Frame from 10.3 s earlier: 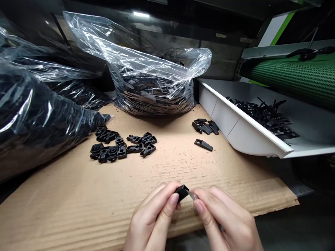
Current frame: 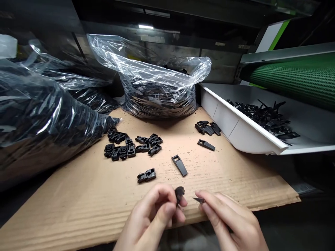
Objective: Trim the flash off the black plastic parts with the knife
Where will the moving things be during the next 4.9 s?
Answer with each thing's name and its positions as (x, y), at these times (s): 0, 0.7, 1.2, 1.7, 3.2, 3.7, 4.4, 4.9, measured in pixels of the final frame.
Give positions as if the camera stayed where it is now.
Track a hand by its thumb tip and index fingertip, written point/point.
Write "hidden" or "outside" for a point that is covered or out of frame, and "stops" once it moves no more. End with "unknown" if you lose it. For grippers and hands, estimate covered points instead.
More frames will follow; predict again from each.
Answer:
craft knife with pale handle: (202, 201) (191, 199) (190, 214) (190, 200) hidden hidden (190, 204) (206, 185)
blocky black plastic part: hidden (175, 201) (177, 209) (176, 196) hidden hidden hidden hidden
blocky black plastic part: (147, 176) (147, 176) (147, 176) (147, 176) (147, 176) (146, 178) (178, 198) (176, 205)
right hand: (207, 209)/(197, 198) (199, 206)/(187, 200) (188, 221)/(184, 247) (196, 212)/(184, 203) unknown

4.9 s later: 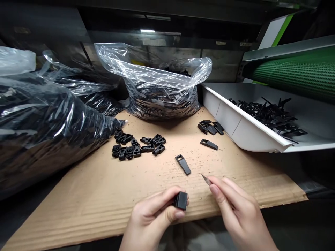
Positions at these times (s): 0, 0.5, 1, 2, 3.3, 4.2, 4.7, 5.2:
craft knife with pale handle: (209, 182) (194, 197) (209, 205) (194, 192) (200, 201) (213, 194) (211, 189) (224, 204)
blocky black plastic part: (181, 201) (182, 199) (186, 200) (180, 194) (186, 206) (185, 208) hidden hidden
left hand: (184, 203)/(187, 197) (183, 203)/(189, 193) (187, 203)/(192, 193) (184, 199)/(184, 187) (176, 209)/(187, 196) (183, 211)/(191, 199) unknown
right hand: (213, 194)/(203, 186) (200, 198)/(192, 207) (196, 210)/(193, 214) (200, 203)/(190, 191) (201, 203)/(206, 227) (197, 205)/(191, 209) (200, 186)/(195, 177) (217, 192)/(204, 179)

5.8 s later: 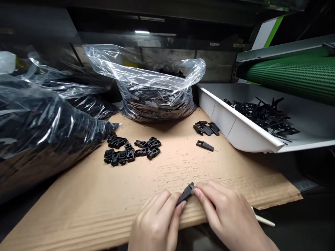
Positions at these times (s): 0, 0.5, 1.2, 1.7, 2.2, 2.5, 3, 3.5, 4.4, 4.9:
craft knife with pale handle: (197, 188) (196, 190) (197, 176) (228, 195) (219, 206) (217, 210) (205, 202) (201, 192) (198, 192) (197, 202)
tapered black plastic lever: (185, 194) (185, 195) (184, 197) (183, 205) (183, 205) (183, 207) (181, 195) (185, 203) (185, 205) (180, 202)
right hand: (201, 191)/(200, 204) (201, 192)/(199, 204) (200, 179)/(201, 190) (203, 193)/(201, 191) (195, 206)/(204, 233) (199, 209)/(194, 208) (199, 228)/(191, 197) (207, 202)/(198, 199) (205, 198)/(197, 203) (200, 202)/(199, 226)

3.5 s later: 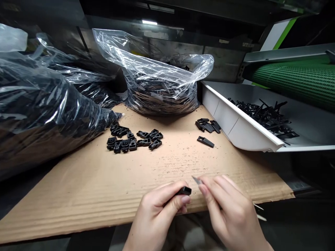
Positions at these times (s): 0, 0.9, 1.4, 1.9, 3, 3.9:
craft knife with pale handle: (200, 183) (197, 182) (196, 191) (195, 190) (198, 195) (196, 193)
left hand: (188, 194)/(192, 197) (188, 195)/(191, 203) (182, 194)/(191, 187) (182, 199)/(194, 191) (182, 196)/(193, 189) (183, 197)/(186, 187)
right hand: (206, 192)/(196, 188) (204, 188)/(196, 192) (200, 190)/(197, 212) (195, 187)/(204, 217) (198, 192)/(207, 225) (199, 198)/(189, 209)

